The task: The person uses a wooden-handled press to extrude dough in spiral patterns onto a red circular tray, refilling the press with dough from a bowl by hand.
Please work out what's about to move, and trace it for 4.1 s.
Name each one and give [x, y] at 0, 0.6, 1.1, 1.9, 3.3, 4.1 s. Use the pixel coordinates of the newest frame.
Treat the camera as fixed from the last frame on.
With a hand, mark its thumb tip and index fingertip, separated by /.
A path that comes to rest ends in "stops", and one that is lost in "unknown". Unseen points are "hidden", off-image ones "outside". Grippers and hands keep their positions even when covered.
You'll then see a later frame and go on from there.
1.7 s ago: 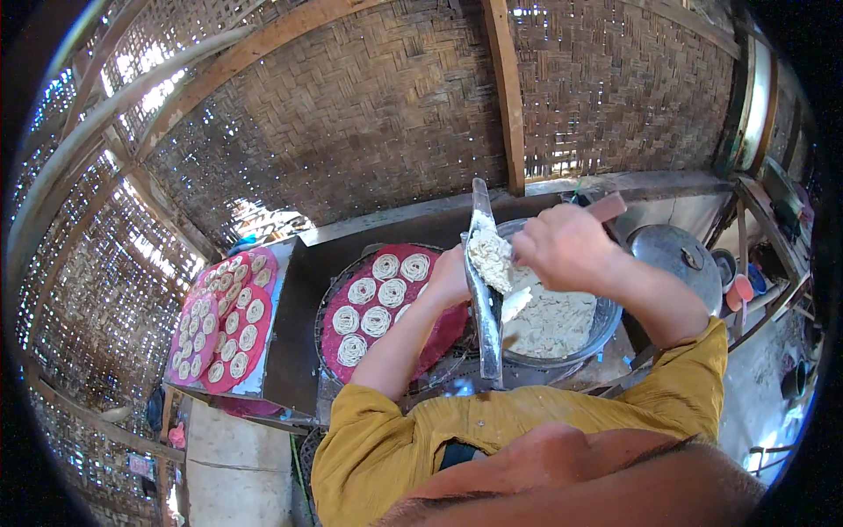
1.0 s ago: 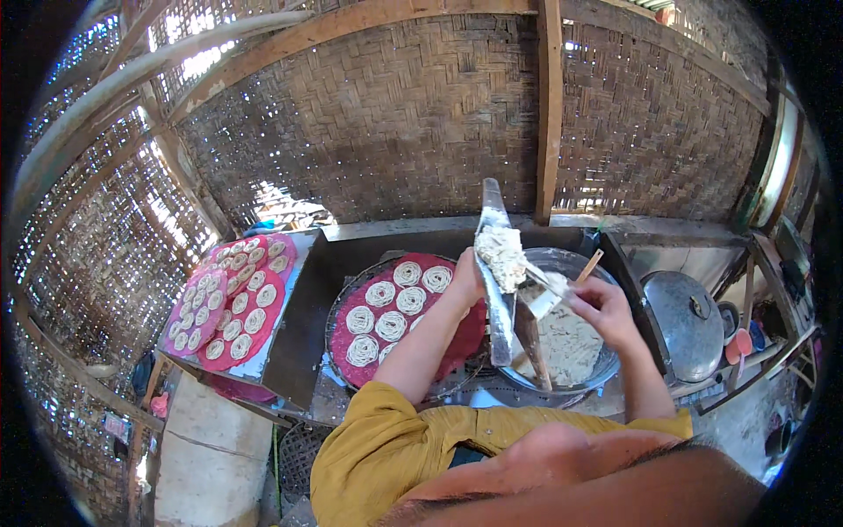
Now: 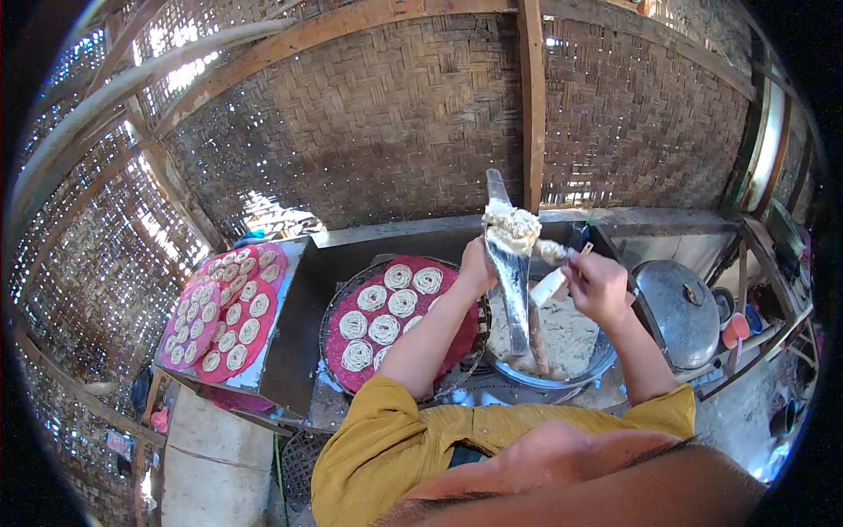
metal dough press body: [508, 257] [386, 242] [405, 312] [429, 320] [429, 334] [407, 327]
wooden press plunger: [535, 320] [499, 296] [522, 295] [446, 286] [447, 311] [425, 312]
left hand: [502, 237]/[514, 232] [428, 250]/[423, 224] [426, 311]/[423, 260] [458, 341]/[449, 305] [342, 268]/[367, 268] [302, 267]/[325, 273]
right hand: [573, 271]/[576, 260] [584, 319]/[582, 294] [552, 297]/[503, 271] [469, 368]/[456, 304] [517, 336]/[509, 354] [512, 360]/[500, 340]

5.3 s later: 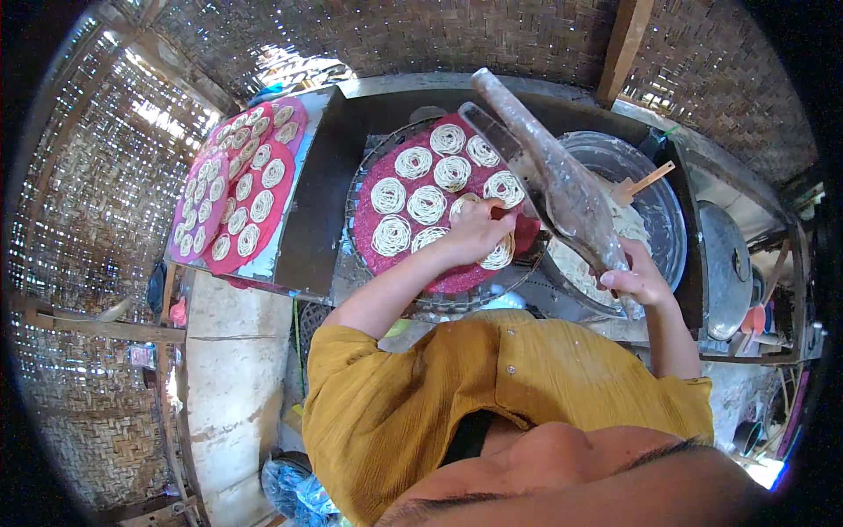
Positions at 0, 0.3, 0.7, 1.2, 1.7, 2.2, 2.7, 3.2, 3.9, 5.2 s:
metal dough press body: [529, 178] [527, 173] [367, 266] [378, 336] hidden hidden hidden hidden hidden hidden
wooden press plunger: [566, 191] [571, 188] [373, 257] [400, 341] hidden hidden hidden hidden hidden hidden
red round mat with dough spirals: [445, 202] [445, 202] [445, 202] [445, 202] [442, 205] [441, 205] [423, 186] [282, 144] [266, 149] [266, 149]
purple round mat: hidden hidden hidden hidden hidden hidden hidden hidden [261, 275] [209, 301]
woven bamboo tray: [445, 211] [445, 211] [445, 211] [445, 211] [445, 211] [445, 211] [445, 211] [445, 211] [437, 196] [446, 212]
left hand: [511, 231]/[505, 218] [492, 235]/[482, 191] [414, 250]/[385, 218] [375, 330]/[363, 327] [376, 265]/[369, 264] [362, 218]/[350, 224] [336, 179]/[326, 181] [218, 153]/[213, 154] [262, 278]/[262, 285] [194, 266]/[172, 249]
right hand: [608, 283]/[595, 255] [610, 283]/[595, 263] [516, 299]/[487, 253] [538, 175]/[538, 162] [528, 170]/[529, 157] [521, 162]/[521, 146] [516, 142]/[501, 120] [341, 94]/[332, 80] [355, 150]/[347, 125] [339, 289]/[333, 286]

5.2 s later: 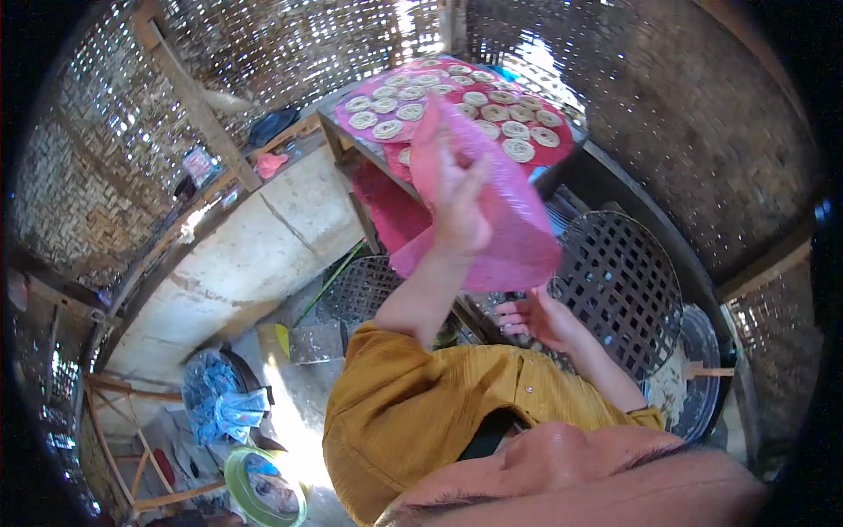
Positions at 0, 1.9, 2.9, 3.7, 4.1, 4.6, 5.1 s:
metal dough press body: hidden [508, 274] [462, 235] [672, 308] [661, 318] [663, 301] [670, 289]
wooden press plunger: hidden [525, 274] [474, 224] [698, 319] [688, 322] [681, 306] [687, 298]
purple round mat: [485, 211] [614, 293] [618, 288] [650, 281] stops
woven bamboo tray: [613, 296] [613, 296] [611, 290] [641, 282] stops
left hand: [488, 164]/[456, 120] [493, 279]/[500, 265] [478, 219]/[488, 210] [677, 276]/[698, 252] [670, 194]/[694, 208] [645, 180]/[674, 184] [647, 161]/[683, 168]
right hand: [533, 293]/[511, 283] [661, 366]/[675, 360] [584, 323]/[585, 318] [690, 381]/[655, 365] [696, 363]/[659, 360] [686, 359]/[667, 373] [681, 359]/[673, 365]

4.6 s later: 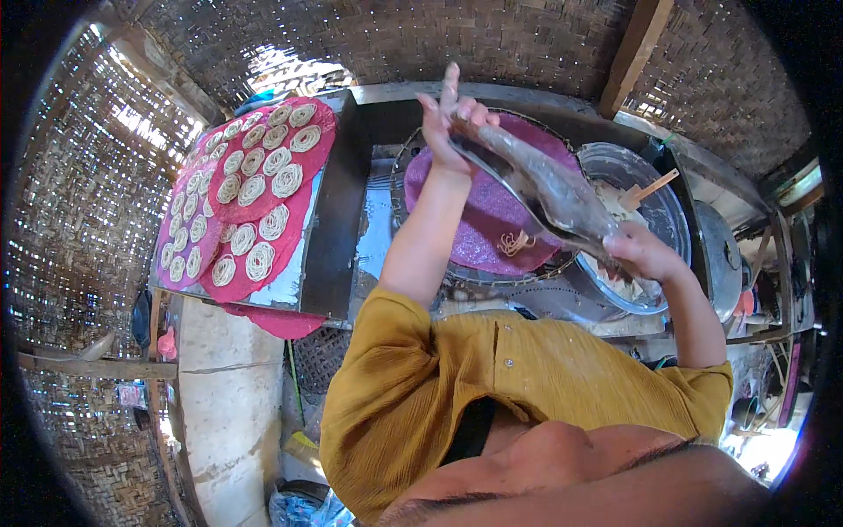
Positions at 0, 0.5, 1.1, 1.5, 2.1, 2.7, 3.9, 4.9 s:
metal dough press body: [529, 204] [520, 196] [525, 207] [539, 195] [522, 202] [471, 210] [478, 198] [517, 167]
wooden press plunger: [556, 191] [551, 188] [557, 210] [570, 202] [544, 176] [484, 193] [508, 193] [539, 156]
left hand: [408, 99]/[451, 67] [380, 88]/[430, 50] [516, 145]/[541, 154] [536, 203]/[543, 219] [415, 106]/[463, 97] [345, 126]/[386, 94] [399, 108]/[452, 99] [472, 224]/[466, 192]
right hand: [605, 244]/[598, 262] [597, 255]/[597, 253] [609, 277]/[605, 272] [607, 266]/[606, 264] [603, 236]/[581, 254] [538, 211]/[543, 241] [564, 237]/[563, 230] [582, 213]/[576, 222]

